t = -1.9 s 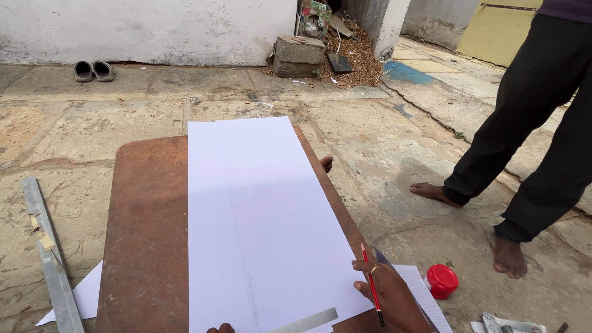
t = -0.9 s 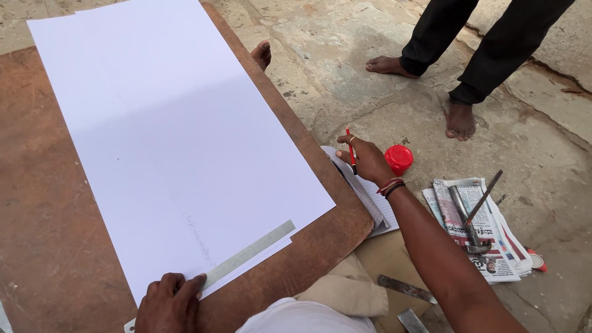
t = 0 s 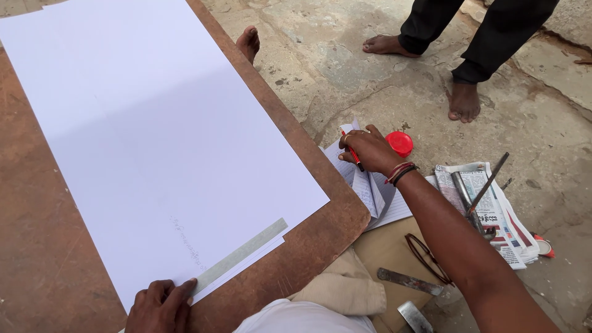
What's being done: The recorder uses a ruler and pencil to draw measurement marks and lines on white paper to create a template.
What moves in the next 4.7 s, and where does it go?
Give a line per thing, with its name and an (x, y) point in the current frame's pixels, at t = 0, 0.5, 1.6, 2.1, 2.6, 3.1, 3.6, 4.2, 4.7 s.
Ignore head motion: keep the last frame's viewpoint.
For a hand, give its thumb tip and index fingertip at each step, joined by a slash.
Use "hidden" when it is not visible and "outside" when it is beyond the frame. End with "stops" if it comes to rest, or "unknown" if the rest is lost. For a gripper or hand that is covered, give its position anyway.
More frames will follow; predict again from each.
short steel ruler: (207, 277) (206, 277) (208, 273) (203, 284) (201, 296) (199, 292) (209, 283) (216, 280) (213, 284)
red pencil with black end: (352, 152) (396, 186) (358, 176) hidden hidden hidden (379, 188) (390, 186) (334, 197)
lined notebook: (372, 185) (362, 178) (326, 157) (316, 157) hidden hidden hidden hidden hidden
left hand: (188, 304)/(194, 281) (185, 305)/(192, 282) (186, 294)/(189, 277) (187, 302)/(189, 285) (178, 327)/(185, 308) (178, 320)/(184, 300) (187, 311)/(194, 292) (191, 308)/(198, 289) (192, 309)/(197, 290)
right hand: (340, 158)/(343, 151) (381, 190)/(396, 176) (349, 192)/(350, 178) (333, 213)/(329, 200) (338, 252)/(332, 232) (351, 212)/(352, 197) (373, 203)/(375, 196) (369, 175)/(361, 168) (319, 199)/(318, 192)

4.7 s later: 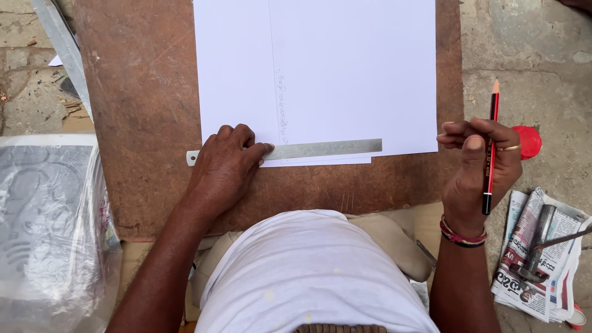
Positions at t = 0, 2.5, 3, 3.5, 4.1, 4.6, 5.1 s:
short steel ruler: (285, 152) hidden hidden hidden (309, 152) stops
red pencil with black end: (491, 146) hidden hidden hidden (381, 172) (461, 158) (471, 176)

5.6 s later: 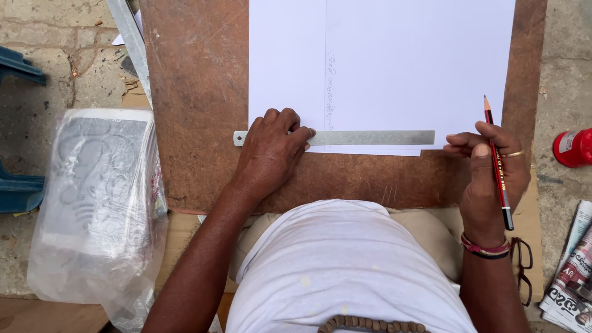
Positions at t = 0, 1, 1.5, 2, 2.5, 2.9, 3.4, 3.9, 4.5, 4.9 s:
red pencil with black end: (497, 162) (423, 120) (422, 121) (420, 121) (419, 120) (420, 120) (420, 120) (500, 178) (472, 181) (471, 183)
right hand: (481, 144)/(476, 131) (386, 121)/(382, 124) (386, 122)/(382, 124) (384, 122)/(380, 124) (383, 121)/(379, 125) (384, 122)/(380, 124) (385, 122)/(381, 124) (476, 155)/(479, 147) (452, 160)/(456, 152) (448, 162)/(452, 152)

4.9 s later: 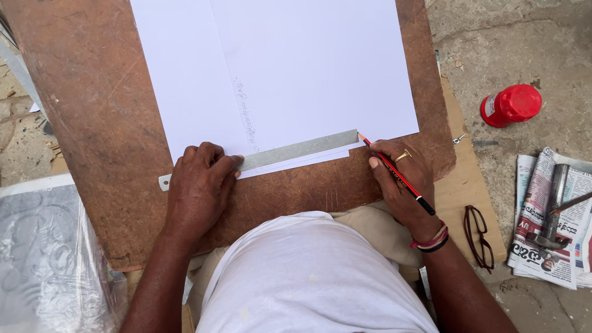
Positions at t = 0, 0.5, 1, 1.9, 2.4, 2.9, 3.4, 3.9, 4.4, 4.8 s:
red pencil with black end: (396, 173) (444, 148) (413, 102) (407, 104) (408, 105) (421, 102) (425, 106) (393, 113) (360, 116) (363, 115)
right hand: (372, 157)/(373, 148) (398, 145)/(392, 142) (376, 107)/(372, 114) (372, 111)/(369, 117) (373, 112)/(370, 117) (383, 106)/(379, 113) (397, 104)/(392, 111) (361, 113)/(360, 119) (331, 123)/(328, 127) (330, 124)/(329, 127)

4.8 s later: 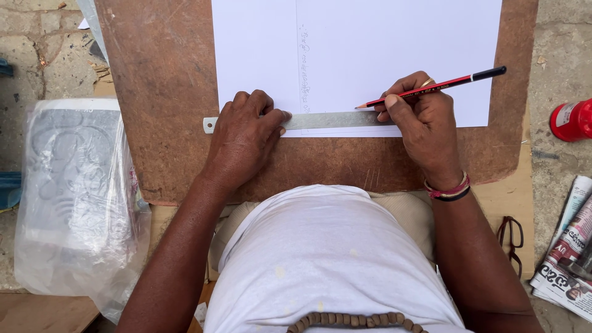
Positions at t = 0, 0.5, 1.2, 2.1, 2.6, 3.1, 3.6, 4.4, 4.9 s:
red pencil with black end: (431, 89) (426, 91) (433, 88) (431, 87) (445, 84) (449, 87) (448, 88) (549, 81) (490, 119)
right hand: (390, 94)/(387, 97) (385, 97)/(384, 99) (392, 95)/(390, 97) (390, 95)/(387, 97) (401, 92)/(398, 95) (407, 94)/(405, 95) (405, 94)/(403, 95) (499, 78)/(495, 83) (469, 104)/(481, 86)

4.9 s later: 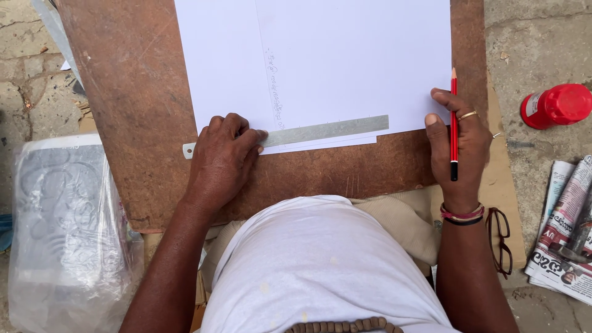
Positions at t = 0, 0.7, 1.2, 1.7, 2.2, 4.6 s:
short steel ruler: (286, 136) (246, 70) (254, 72) (243, 74) (250, 72) (140, 211)
red pencil with black end: (454, 125) (426, 129) (482, 155) (547, 268) (487, 122) hidden
left hand: (259, 151)/(261, 139) (227, 133)/(221, 112) (246, 127)/(236, 98) (250, 120)/(239, 86) (253, 119)/(234, 80) (147, 241)/(140, 242)
right hand: (434, 112)/(443, 96) (400, 130)/(413, 106) (449, 177)/(453, 121) (564, 317)/(463, 247) (475, 108)/(478, 97) unknown

